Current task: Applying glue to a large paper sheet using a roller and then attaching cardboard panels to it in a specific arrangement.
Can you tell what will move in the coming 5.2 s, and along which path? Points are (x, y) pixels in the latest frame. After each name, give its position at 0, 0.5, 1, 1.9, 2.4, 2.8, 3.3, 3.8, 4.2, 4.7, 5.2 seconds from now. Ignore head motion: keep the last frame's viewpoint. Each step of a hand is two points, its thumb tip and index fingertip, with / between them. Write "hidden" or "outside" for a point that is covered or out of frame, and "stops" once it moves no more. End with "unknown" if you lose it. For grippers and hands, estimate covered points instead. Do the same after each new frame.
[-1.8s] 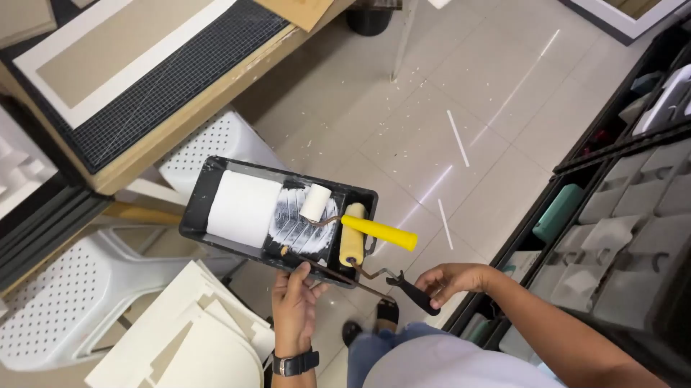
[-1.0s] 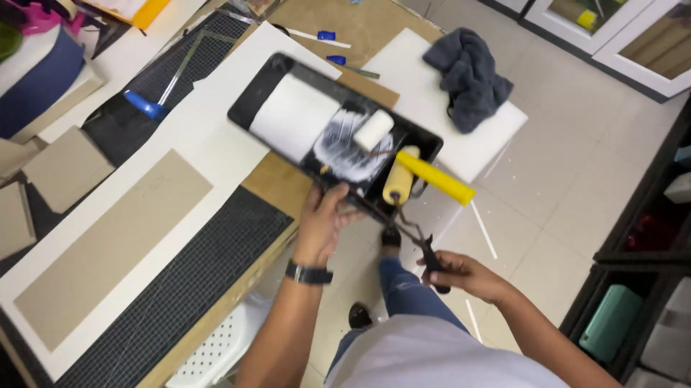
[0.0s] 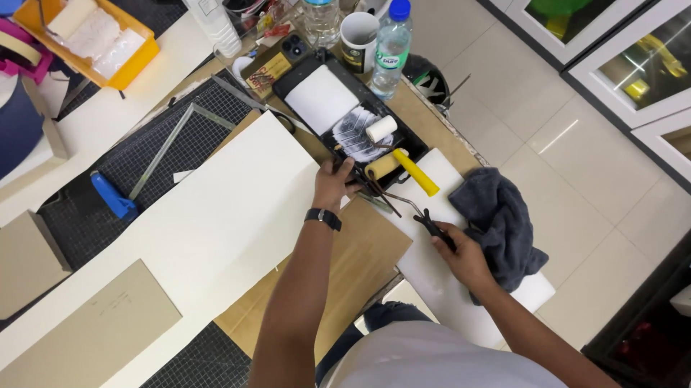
thin brown brush: (373, 185) (382, 201) stops
long white paper sheet: (151, 280) (151, 280) (151, 280) (192, 264) (191, 263) (182, 275) (171, 295) (176, 287) (166, 292) (172, 287) (172, 287)
long grey cardboard strip: (86, 339) (86, 339) (86, 339) (86, 339) (86, 339) (86, 339) (86, 339) (86, 339) (86, 339) (96, 361) (94, 364)
left hand: (354, 156)/(346, 157) (272, 246)/(271, 230) (187, 381)/(175, 383) outside outside outside outside outside outside outside outside
right hand: (434, 238)/(436, 224) (423, 258)/(424, 250) (314, 268)/(304, 249) (219, 340)/(223, 318) (185, 385)/(191, 361) (206, 372)/(211, 352) (212, 350)/(215, 331) (196, 351)/(205, 325) (157, 343)/(161, 317) (152, 339)/(154, 312) (156, 335)/(155, 308)

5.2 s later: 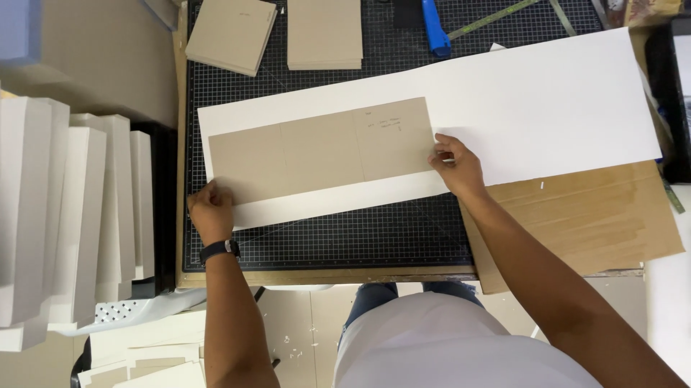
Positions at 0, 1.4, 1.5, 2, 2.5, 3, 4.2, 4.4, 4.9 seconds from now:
left hand: (225, 193)/(212, 182) (313, 157)/(302, 139) (390, 145)/(389, 131) (620, 217)/(638, 205) (564, 208)/(575, 192) (564, 215)/(571, 198) (553, 227)/(555, 212) (538, 230)/(536, 211) (561, 229)/(564, 215)
right hand: (430, 159)/(438, 138) outside outside outside outside outside outside outside outside

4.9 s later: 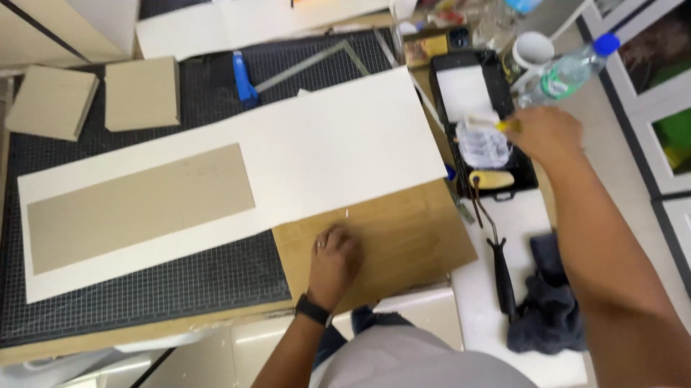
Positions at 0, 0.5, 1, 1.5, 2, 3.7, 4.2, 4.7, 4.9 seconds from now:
yellow-handled small roller: (502, 126) (494, 137) (495, 116) (254, 165) (215, 154) (492, 170) (499, 162) (505, 154) (505, 159)
left hand: (356, 256)/(356, 242) (356, 259)/(353, 251) (351, 257)/(350, 243) (179, 248)/(149, 239) (192, 225)/(182, 213) (191, 226)/(183, 217) (196, 225)/(187, 216) (190, 225)/(182, 216) (189, 225)/(182, 216)
right hand: (509, 129)/(515, 124) (498, 138)/(505, 136) (502, 122)/(507, 113) (279, 162)/(278, 156) (244, 148)/(239, 144) (500, 178)/(506, 165) unknown

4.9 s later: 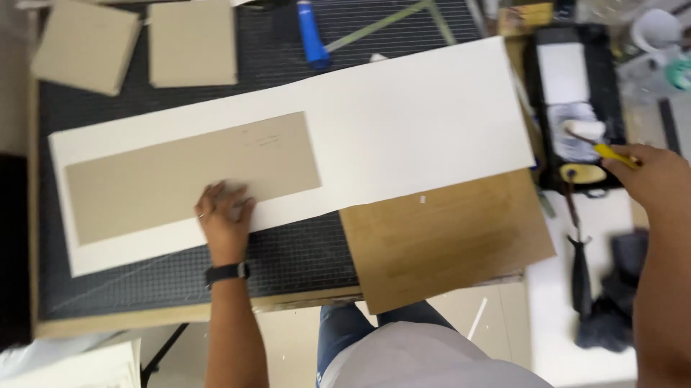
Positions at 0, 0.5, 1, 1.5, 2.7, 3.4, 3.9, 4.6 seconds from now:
yellow-handled small roller: (602, 151) (587, 105) (597, 121) (618, 122) (622, 124) (623, 118) (605, 90) (323, 137)
left hand: (250, 201)/(243, 190) (252, 200)/(243, 189) (254, 200)/(246, 189) (253, 202)/(245, 191) (254, 201)/(246, 189) (254, 204)/(246, 194) (252, 199)/(245, 190) (241, 198)/(204, 189)
right hand: (604, 159)/(616, 150) (590, 113)/(595, 106) (601, 130)/(605, 122) (624, 125)/(632, 129) (625, 131)/(629, 124) (624, 121)/(632, 114) (615, 106)/(621, 86) (337, 139)/(329, 133)

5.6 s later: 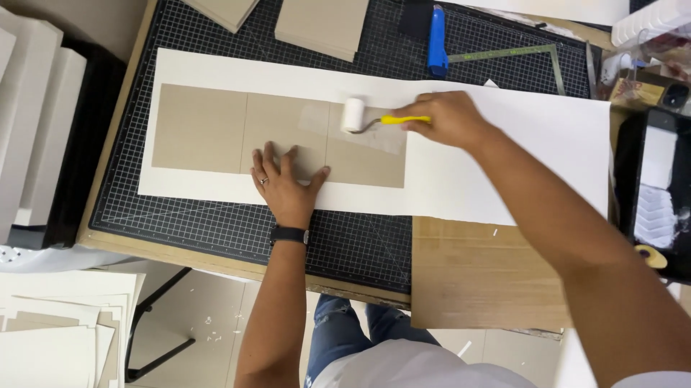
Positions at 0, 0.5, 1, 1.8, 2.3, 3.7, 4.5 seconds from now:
yellow-handled small roller: (388, 120) (411, 120) (324, 113) (248, 104) (208, 100) (192, 92) (291, 107)
left hand: (327, 171)/(294, 150) (326, 171)/(295, 151) (325, 171)/(294, 151) (323, 171)/(287, 151) stops
right hand: (403, 125)/(392, 114) (428, 124)/(418, 115) (337, 119)/(328, 110) (264, 110)/(253, 101) (222, 106)/(212, 99) (203, 92)/(197, 83) (305, 107)/(299, 103)

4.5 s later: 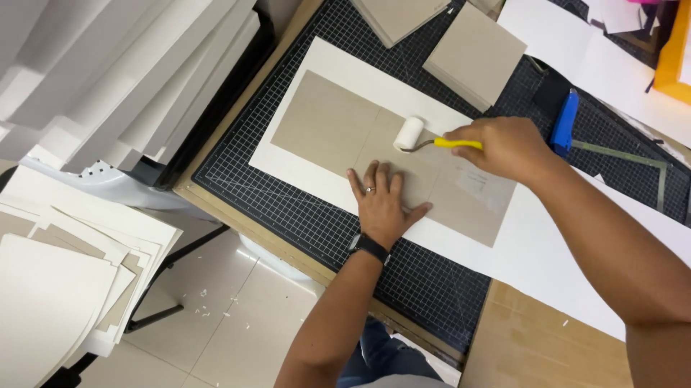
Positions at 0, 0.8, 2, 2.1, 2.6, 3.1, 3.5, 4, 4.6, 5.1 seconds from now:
yellow-handled small roller: (441, 142) (407, 125) (523, 185) (555, 203) (566, 224) (536, 232) (513, 218) (506, 210) (474, 217) (464, 221)
left hand: (428, 205)/(402, 176) (430, 205)/(402, 176) (431, 208)/(401, 179) (431, 206)/(401, 178) (431, 207)/(401, 179) (433, 207)/(402, 179) (430, 207)/(400, 180) (429, 207)/(399, 180) (422, 199)/(399, 179) (398, 185)/(390, 180)
right hand: (458, 148)/(449, 141) (419, 135)/(412, 124) (538, 197)/(531, 186) (570, 214)/(563, 203) (584, 237)/(573, 225) (554, 247)/(546, 235) (529, 232)/(523, 221) (521, 225)/(513, 213) (488, 230)/(481, 221) (479, 234)/(473, 226)

